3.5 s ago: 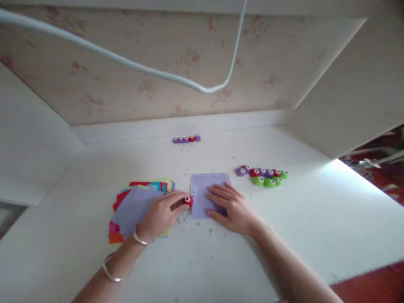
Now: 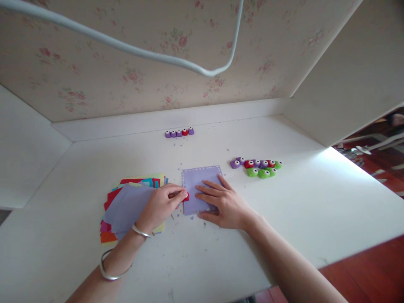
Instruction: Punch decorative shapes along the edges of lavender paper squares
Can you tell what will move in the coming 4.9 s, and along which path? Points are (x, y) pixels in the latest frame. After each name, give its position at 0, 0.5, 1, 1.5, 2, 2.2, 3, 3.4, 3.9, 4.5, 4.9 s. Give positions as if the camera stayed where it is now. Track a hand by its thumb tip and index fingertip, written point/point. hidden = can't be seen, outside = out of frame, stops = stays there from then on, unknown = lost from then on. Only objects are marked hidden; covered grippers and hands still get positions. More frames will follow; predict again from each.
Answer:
red craft punch: (186, 197) (185, 197) (186, 197) (186, 197) (184, 197) (176, 199) (196, 237) (256, 196) (254, 180) (248, 176) (244, 174)
left hand: (186, 191)/(188, 194) (186, 193)/(185, 198) (185, 194)/(185, 198) (186, 193)/(185, 198) (187, 201)/(187, 194) (177, 201)/(180, 197) (193, 247)/(199, 227) (199, 245)/(208, 231) (208, 238)/(214, 226) (174, 164)/(178, 163) (165, 139)/(173, 127)

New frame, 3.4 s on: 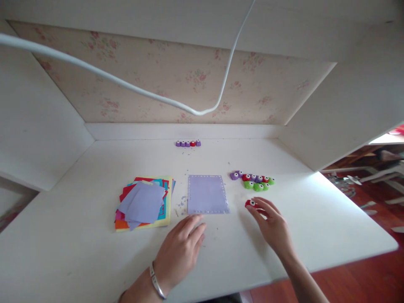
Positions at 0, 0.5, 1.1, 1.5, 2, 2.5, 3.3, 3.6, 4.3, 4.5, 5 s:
red craft punch: (251, 205) (250, 191) (245, 187) (242, 184) stops
purple craft punch: (178, 144) (178, 144) (178, 144) (177, 145) (175, 147) (185, 190) (180, 202) (181, 201) (182, 198) (182, 200) (182, 201)
left hand: (201, 236)/(209, 226) (208, 233)/(213, 224) (184, 168)/(187, 168) (176, 147)/(184, 138) (176, 149)/(179, 141) (187, 193)/(188, 187) (181, 204)/(185, 195) (180, 203)/(186, 195) (183, 202)/(186, 195) stops
right hand: (251, 207)/(251, 202) (243, 187)/(247, 187) (239, 184)/(243, 187) (241, 191)/(241, 196) (241, 191)/(240, 196) (203, 214)/(200, 196) (206, 204)/(202, 194) (213, 208)/(204, 192) (204, 212)/(200, 198) (209, 205)/(203, 194) (212, 203)/(200, 196)

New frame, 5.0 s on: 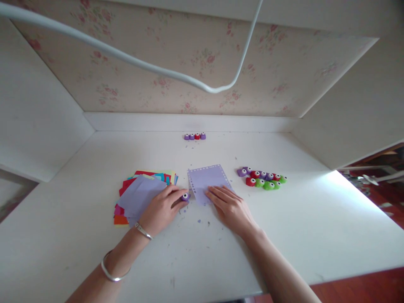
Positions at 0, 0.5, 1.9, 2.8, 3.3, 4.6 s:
right hand: (218, 201)/(204, 193) (214, 203)/(203, 195) (213, 204)/(202, 195) (213, 206)/(200, 198) (204, 216)/(199, 200) (204, 217)/(197, 198)

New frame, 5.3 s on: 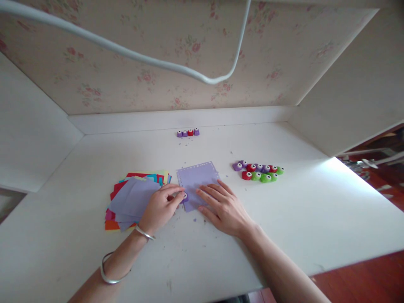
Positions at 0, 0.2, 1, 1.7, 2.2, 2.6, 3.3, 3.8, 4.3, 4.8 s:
purple craft punch: (184, 197) (185, 198) (186, 197) (186, 197) (187, 197) (187, 198) (187, 197) (187, 197) (178, 200) (179, 213)
left hand: (185, 193)/(187, 192) (186, 193)/(188, 193) (189, 194)/(189, 193) (190, 193)/(188, 192) (190, 194)/(187, 195) (194, 196)/(186, 197) (193, 196)/(186, 197) (190, 195)/(187, 191) (178, 204)/(180, 197) (180, 220)/(181, 205)
right hand: (202, 210)/(195, 192) (202, 209)/(196, 192) (203, 206)/(197, 195) (204, 206)/(198, 197) (204, 207)/(198, 197) (203, 206)/(198, 197) (203, 207)/(198, 197) (203, 208)/(198, 198) (203, 207)/(198, 198) (205, 214)/(196, 202)

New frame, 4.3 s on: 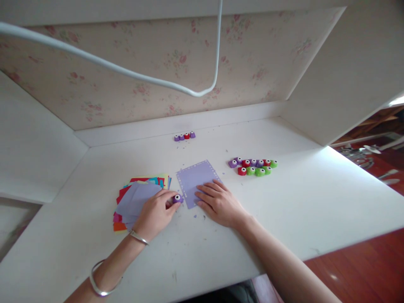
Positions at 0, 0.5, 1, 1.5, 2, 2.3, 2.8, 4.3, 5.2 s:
purple craft punch: (178, 199) (179, 211) (221, 209) (252, 181) stops
purple craft punch: (177, 139) (177, 139) (177, 139) (177, 139) (177, 139) (177, 139) (176, 138) (183, 196) (184, 195)
left hand: (178, 202)/(179, 196) (179, 215)/(179, 202) (198, 229)/(203, 215) (198, 225)/(204, 215) (199, 220)/(203, 214) (185, 163)/(188, 164) (181, 141)/(179, 136) (181, 199)/(184, 193) (183, 199)/(185, 192)
right hand: (200, 203)/(195, 195) (201, 208)/(192, 198) (224, 212)/(219, 202) (252, 182)/(253, 177) (254, 180)/(261, 172) (267, 177)/(268, 174) (273, 175)/(271, 174) (205, 200)/(198, 199) (204, 201)/(195, 201)

